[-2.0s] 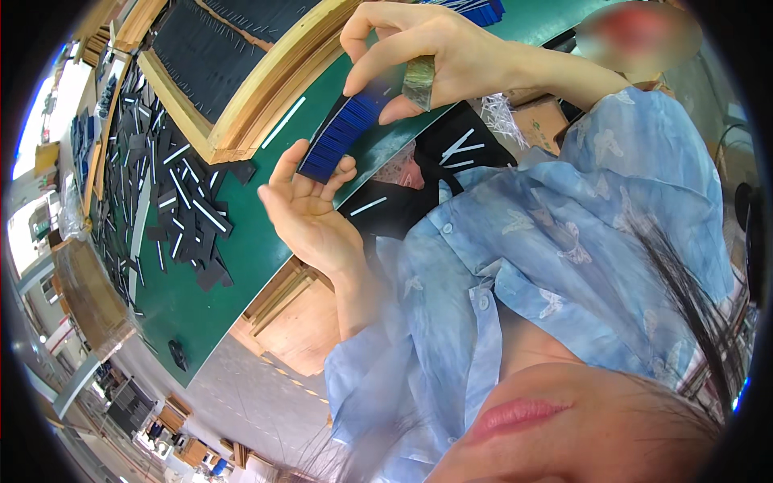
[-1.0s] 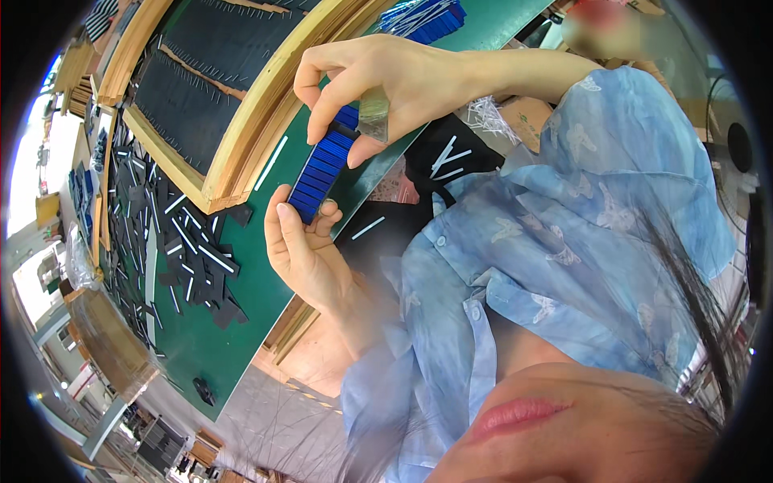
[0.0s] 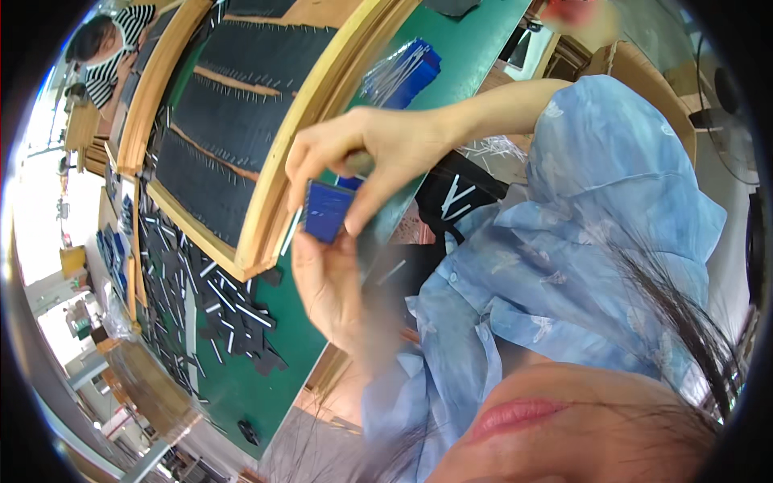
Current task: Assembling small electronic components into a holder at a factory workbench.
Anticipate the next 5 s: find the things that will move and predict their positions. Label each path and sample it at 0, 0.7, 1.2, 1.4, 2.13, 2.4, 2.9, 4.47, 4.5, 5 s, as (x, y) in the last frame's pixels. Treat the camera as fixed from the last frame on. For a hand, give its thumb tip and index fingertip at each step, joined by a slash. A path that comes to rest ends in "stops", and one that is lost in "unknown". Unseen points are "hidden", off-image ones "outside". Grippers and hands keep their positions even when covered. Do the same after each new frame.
small metal blade: (359, 162) hidden hidden hidden (257, 160) (301, 162) (360, 168) (364, 186) (364, 184) (359, 191)
black backing card: (324, 188) outside hidden hidden hidden hidden hidden hidden hidden hidden
black backing card: hidden hidden (251, 314) (250, 322) (302, 279) (289, 280) (291, 280) (337, 204) stops
blue solar cell strip: hidden (341, 211) (341, 211) (341, 211) (341, 211) (341, 211) (337, 208) (331, 239) stops
left hand: (289, 240)/(302, 214) (290, 260)/(288, 233) (265, 306)/(256, 318) (264, 326)/(254, 341) (281, 292)/(284, 265) (269, 315)/(265, 299) (272, 323)/(274, 299) (299, 274)/(302, 253) stops
right hand: (350, 224)/(303, 203) outside (301, 5)/outside (285, 52)/(268, 46) (300, 272)/(274, 262) (391, 230)/(373, 237) (362, 178)/(331, 178) (359, 220)/(332, 212) (359, 220)/(331, 211) (356, 229)/(326, 219)

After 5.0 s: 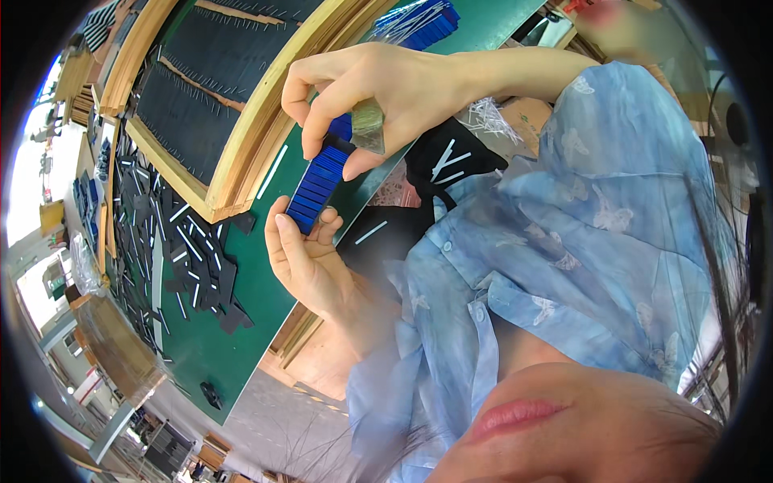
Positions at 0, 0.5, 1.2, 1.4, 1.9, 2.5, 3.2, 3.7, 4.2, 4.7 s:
small metal blade: (367, 126) (294, 141) (374, 89) hidden hidden hidden (284, 181) (304, 152) (274, 40) (372, 119)
black backing card: (337, 145) (314, 185) (324, 115) outside outside hidden hidden hidden hidden hidden
blue solar cell strip: (318, 186) (318, 203) (319, 142) hidden hidden hidden hidden hidden hidden hidden
black backing card: hidden hidden hidden hidden hidden (217, 266) (252, 274) (275, 225) (286, 195) (265, 215)
left hand: (278, 220)/(284, 196) (285, 221)/(286, 203) (271, 174)/(289, 148) (251, 168)/(298, 115) (262, 207)/(269, 178) (228, 268)/(212, 269) (259, 268)/(248, 266) (259, 262)/(237, 228) (268, 208)/(270, 181) (244, 253)/(241, 236)
right hand: (357, 169)/(324, 153) (316, 178)/(290, 126) (348, 145)/(302, 114) outside outside outside (303, 235)/(250, 227) (329, 210)/(285, 192) (286, 192)/(259, 157) (373, 141)/(361, 135)

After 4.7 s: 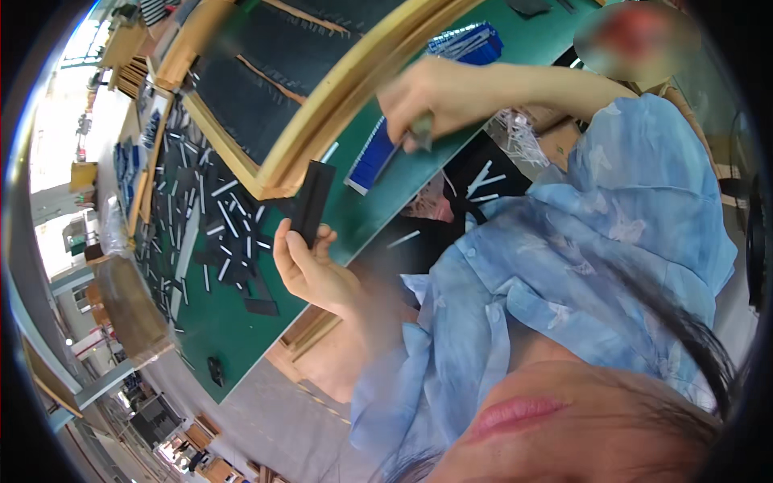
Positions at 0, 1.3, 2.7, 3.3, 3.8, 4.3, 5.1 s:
small metal blade: (420, 130) (428, 137) (418, 145) (418, 146) (415, 149) (413, 152) (378, 134)
black backing card: (312, 204) (351, 182) (386, 153) (386, 155) (384, 158) (380, 162) (389, 154)
blue solar cell strip: (373, 155) (370, 176) (362, 190) (362, 191) (360, 194) (357, 199) (368, 193)
left hand: (287, 235)/(286, 220) (291, 232)/(334, 189) (324, 210)/(335, 190) (323, 211)/(334, 191) unknown
right hand: (419, 150)/(409, 144) (409, 159)/(381, 140) (400, 181)/(372, 162) (400, 185)/(371, 166) (395, 190)/(365, 171) (393, 196)/(362, 177) (392, 147)/(378, 146)

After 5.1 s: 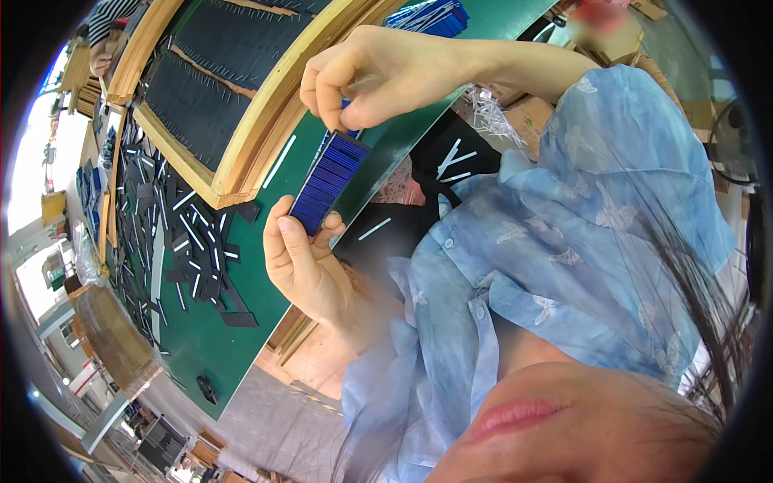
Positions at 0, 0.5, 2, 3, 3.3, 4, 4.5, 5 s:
small metal blade: (332, 115) (310, 109) hidden hidden (358, 6) (272, 134) (270, 43) (378, 114)
black backing card: (345, 138) (312, 183) outside hidden hidden hidden hidden hidden
black backing card: hidden hidden hidden (199, 268) (198, 265) (258, 202) (287, 204) (276, 206)
left hand: (279, 222)/(287, 195) (289, 216)/(290, 195) (287, 190)/(287, 167) (204, 251)/(196, 261) (206, 256)/(204, 265) (247, 230)/(236, 226) (258, 217)/(268, 188) (250, 240)/(248, 225)
right hand: (348, 129)/(332, 129) (323, 152)/(314, 110) outside (326, 14)/(303, 1) (330, 37)/(306, 26) (267, 185)/(236, 154) (288, 191)/(258, 172) (380, 135)/(365, 127)

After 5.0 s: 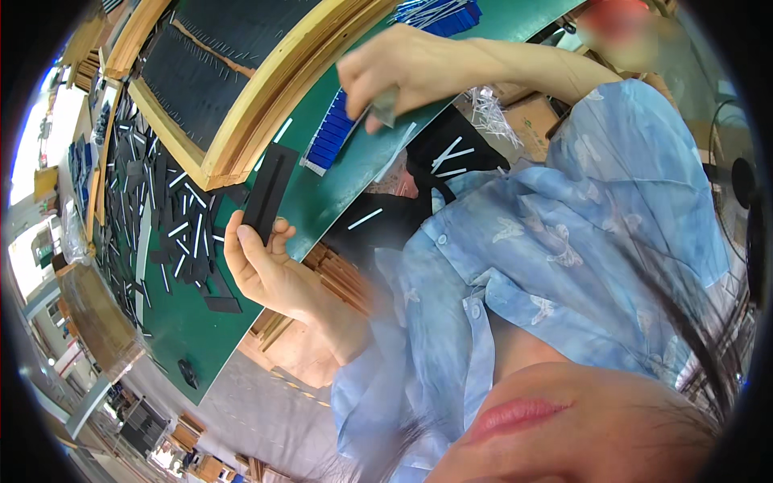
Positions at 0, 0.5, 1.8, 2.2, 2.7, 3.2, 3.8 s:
small metal blade: (384, 105) (383, 100) (386, 110) (382, 112) (367, 101) (349, 75) (409, 53)
black backing card: (268, 193) (268, 202) (352, 117) (349, 117) (346, 119) (312, 152) (306, 102)
blue solar cell strip: (331, 133) (340, 133) (329, 163) (325, 161) (321, 165) (318, 158) hidden
left hand: (240, 228)/(238, 212) (239, 243)/(243, 220) (285, 193)/(290, 170) (277, 191)/(288, 167) (274, 198)/(284, 173) (276, 194)/(278, 172) (293, 134)/(314, 97)
right hand: (384, 127)/(369, 118) (373, 110)/(346, 100) (370, 144)/(334, 127) (364, 155)/(331, 136) (356, 156)/(317, 119) (327, 119)/(346, 91) (377, 127)/(333, 86)

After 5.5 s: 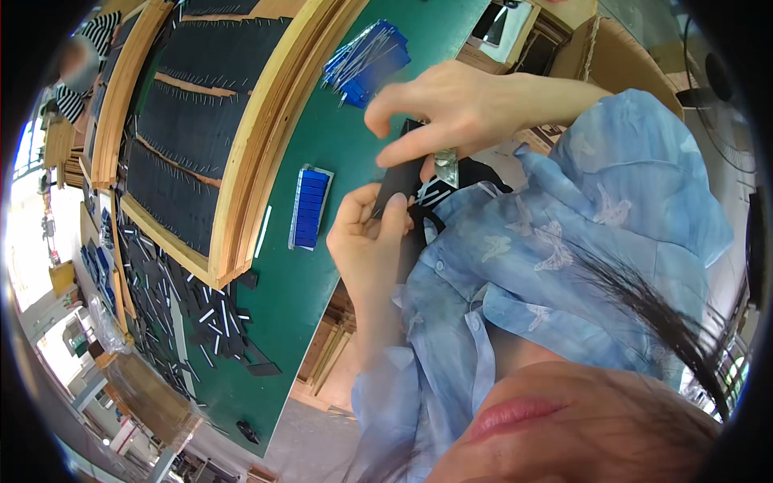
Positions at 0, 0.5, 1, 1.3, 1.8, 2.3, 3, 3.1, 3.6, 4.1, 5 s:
small metal blade: (446, 165) hidden hidden hidden (297, 49) (285, 258) (344, 177) (393, 218) (329, 165) (356, 185) (345, 185)
black backing card: (401, 176) outside outside hidden hidden hidden hidden hidden hidden hidden hidden
black backing card: hidden hidden hidden hidden (231, 318) (264, 299) (277, 280) (273, 285) (280, 280) (280, 280) (294, 248)
blue solar cell strip: (310, 208) (310, 208) (310, 208) (310, 208) (310, 208) (310, 208) (310, 208) (310, 208) (309, 208) (308, 221) (307, 243)
left hand: (392, 197)/(382, 188) (350, 205)/(350, 186) (357, 214)/(355, 196) (327, 265)/(312, 253) (235, 336)/(229, 342) (299, 269)/(271, 263) (253, 322)/(249, 300) (257, 325)/(251, 306) (264, 326)/(263, 298) (259, 332)/(267, 293) (263, 305)/(284, 250)
right hand: (419, 155)/(395, 141) outside outside outside (269, 95)/(245, 92) (291, 276)/(272, 269) (381, 247)/(366, 248) (383, 220)/(369, 220) (337, 175)/(304, 177) (331, 189)/(295, 194) (339, 214)/(298, 209)

